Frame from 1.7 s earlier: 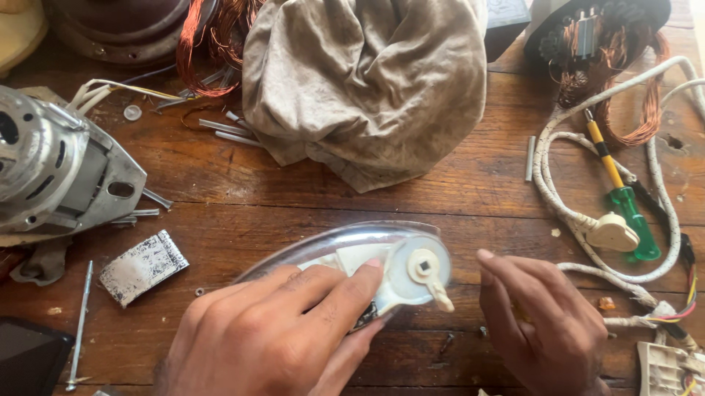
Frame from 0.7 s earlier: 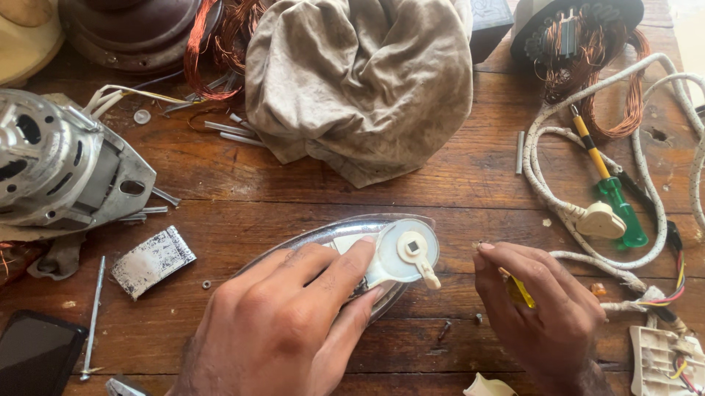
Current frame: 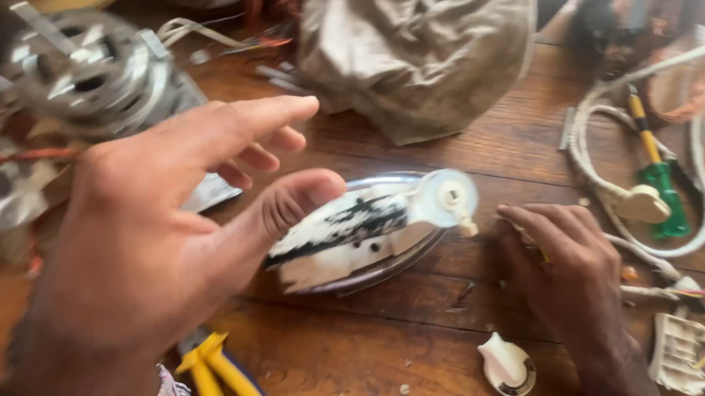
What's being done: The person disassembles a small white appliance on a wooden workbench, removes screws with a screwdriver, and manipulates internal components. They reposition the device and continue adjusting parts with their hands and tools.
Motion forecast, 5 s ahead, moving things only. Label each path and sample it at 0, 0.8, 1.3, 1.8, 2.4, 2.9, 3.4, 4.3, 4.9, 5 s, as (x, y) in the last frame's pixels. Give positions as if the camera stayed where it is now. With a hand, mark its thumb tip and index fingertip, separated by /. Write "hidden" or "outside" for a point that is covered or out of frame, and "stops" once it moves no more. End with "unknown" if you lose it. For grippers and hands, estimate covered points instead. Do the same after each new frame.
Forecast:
white electric iron with chipped handle: (363, 231) (363, 231) (369, 234) (349, 225) (349, 225) (353, 218) (355, 228) stops
yellow tester screwdriver: (544, 253) hidden hidden (563, 302) stops
beige cloth rag: (416, 61) (416, 61) (416, 61) (416, 61) (425, 40) (390, 61) (381, 65) (319, 136) stops
left hand: (321, 212)/(301, 125) (306, 336)/(271, 183) (282, 332)/(272, 175) (224, 258)/(241, 152) (376, 55)/(360, 26) (322, 117)/(320, 158) (313, 150)/(310, 152) (260, 217)/(297, 210) (50, 201)/(26, 149) (86, 155)/(61, 116)
right hand: (506, 227)/(507, 208) (528, 223)/(524, 211) (507, 210)/(488, 210) outside (596, 297)/(604, 287) (460, 213)/(447, 178) (683, 227)/outside (489, 304)/(502, 262) (521, 237)/(533, 187) (540, 238)/(551, 191)

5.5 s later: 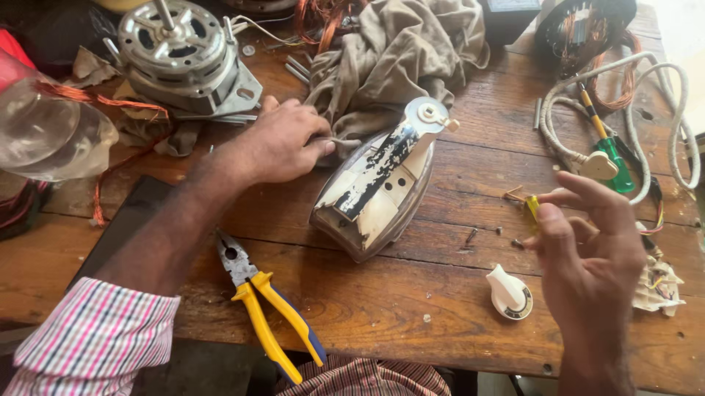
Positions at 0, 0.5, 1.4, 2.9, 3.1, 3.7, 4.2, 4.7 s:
white electric iron with chipped handle: (380, 183) (380, 183) (380, 183) (441, 222) (443, 223) (417, 195) (423, 191) (421, 186)
beige cloth rag: (391, 66) (393, 72) (412, 64) (398, 84) (396, 84) (387, 83) (388, 63) (388, 63)
left hand: (330, 151)/(327, 146) (333, 167)/(335, 164) (402, 77)/(413, 74) (357, 138)/(391, 141) (361, 135)/(394, 139) (293, 144)/(323, 155) (340, 168)/(344, 116) (370, 199)/(370, 137)
right hand: (547, 209)/(564, 179) (565, 225)/(589, 190) (570, 251)/(580, 221) (423, 326)/(519, 253) (423, 314)/(520, 246) (453, 278)/(498, 180) (470, 223)/(498, 151) (461, 214)/(474, 183)

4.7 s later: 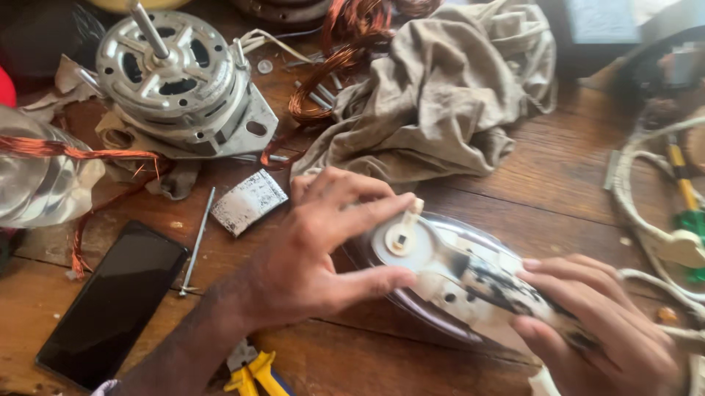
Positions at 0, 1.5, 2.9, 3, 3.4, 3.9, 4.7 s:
white electric iron with chipped handle: (468, 280) (474, 286) (448, 279) (447, 279) (444, 280) (446, 281) (469, 292)
yellow tester screwdriver: hidden (583, 286) (475, 256) (483, 255) (473, 259) (474, 252) (701, 345)
left hand: (403, 296)/(408, 208) (389, 286)/(396, 205) (404, 287)/(405, 202) (402, 287)/(405, 201) (403, 284)/(405, 201) (401, 284)/(406, 201) (396, 293)/(397, 200)
right hand: (514, 317)/(534, 275) (587, 314)/(604, 306) (459, 269)/(469, 259) (472, 268)/(484, 265) (461, 291)/(483, 292) (460, 277)/(480, 275) outside

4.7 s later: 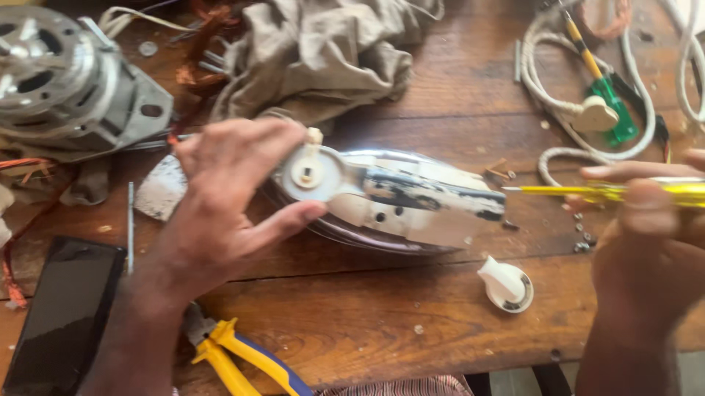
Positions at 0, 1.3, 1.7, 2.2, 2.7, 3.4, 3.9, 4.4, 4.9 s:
white electric iron with chipped handle: (391, 201) (415, 190) (412, 189) (411, 187) (412, 185) (383, 186) (376, 190) stops
yellow tester screwdriver: (622, 192) (547, 198) (546, 196) (546, 198) (558, 188) (502, 197) (370, 167) (392, 176) (408, 174)
left hand: (321, 222)/(301, 135) (458, 239)/(468, 177) (458, 232)/(467, 170) (456, 238)/(463, 178) (367, 158)/(348, 116) (311, 204)/(317, 150) (317, 209)/(324, 159) stops
right hand: (645, 191)/(636, 186) (519, 198)/(567, 172) (518, 196)/(560, 173) (518, 199)/(561, 176) (537, 189)/(573, 167) (497, 164)/(514, 141) (371, 173)/(363, 146) (389, 200)/(411, 199) (411, 192)/(434, 207)

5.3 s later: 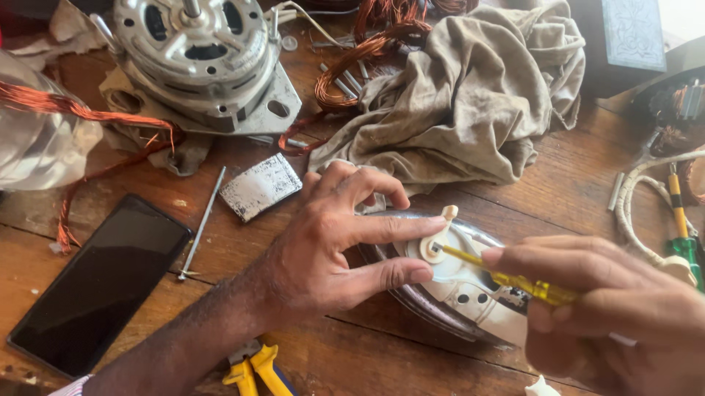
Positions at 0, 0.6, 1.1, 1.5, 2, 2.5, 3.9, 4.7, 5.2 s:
white electric iron with chipped handle: (468, 283) (467, 283) (469, 283) (468, 285) (467, 285) (464, 284) (467, 270) (467, 275) (463, 270)
yellow tester screwdriver: (523, 284) (520, 290) (517, 284) (509, 283) (507, 272) (499, 263) hidden (564, 232) (564, 232)
left hand: (422, 286)/(437, 232) (422, 287)/(436, 236) (421, 285)/(433, 236) (423, 282)/(433, 231) (421, 289)/(430, 235) (416, 279)/(426, 234) (378, 129)/(385, 96) (373, 281)/(381, 204) (385, 287)/(384, 205)
right hand: (520, 318)/(536, 314) (522, 291)/(550, 324) (524, 318)/(533, 321) (530, 333)/(531, 326) (521, 318)/(551, 281) (520, 304)/(550, 277) unknown

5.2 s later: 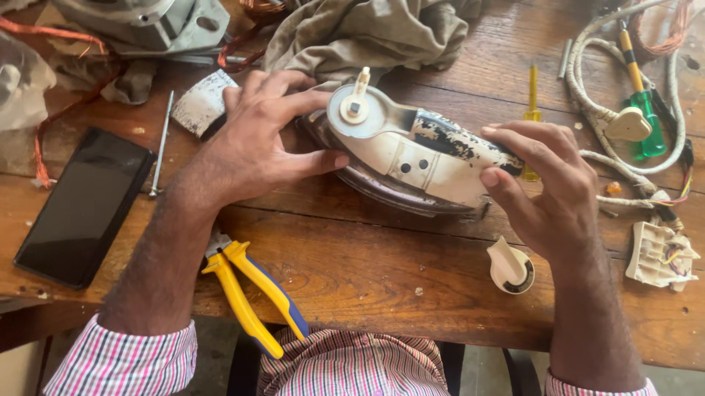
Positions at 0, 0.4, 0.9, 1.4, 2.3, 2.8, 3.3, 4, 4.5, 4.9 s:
white electric iron with chipped handle: (413, 148) (413, 151) (462, 163) (455, 160) (405, 161) (391, 160) (392, 161) (392, 161) (392, 161) (357, 158)
yellow tester screwdriver: (533, 121) (533, 121) (533, 121) (485, 95) (496, 110) (505, 105) (511, 114) (604, 120) (634, 152) (604, 230)
left hand: (342, 176)/(332, 105) (340, 170)/(329, 89) (470, 197)/(479, 144) (457, 167)/(464, 150) (377, 179)/(433, 161) (366, 175)/(422, 170) (379, 174)/(420, 168) (341, 158)/(362, 134) (360, 137)/(380, 114) (486, 219)/(485, 182)
right hand: (481, 169)/(492, 136) (512, 170)/(522, 119) (572, 116)/(584, 92) (530, 139)/(545, 108) (513, 144)/(518, 118) (517, 152)/(524, 117) (513, 147)/(518, 123) (581, 136)/(581, 122) (642, 118)/(650, 104) (555, 187)/(556, 180)

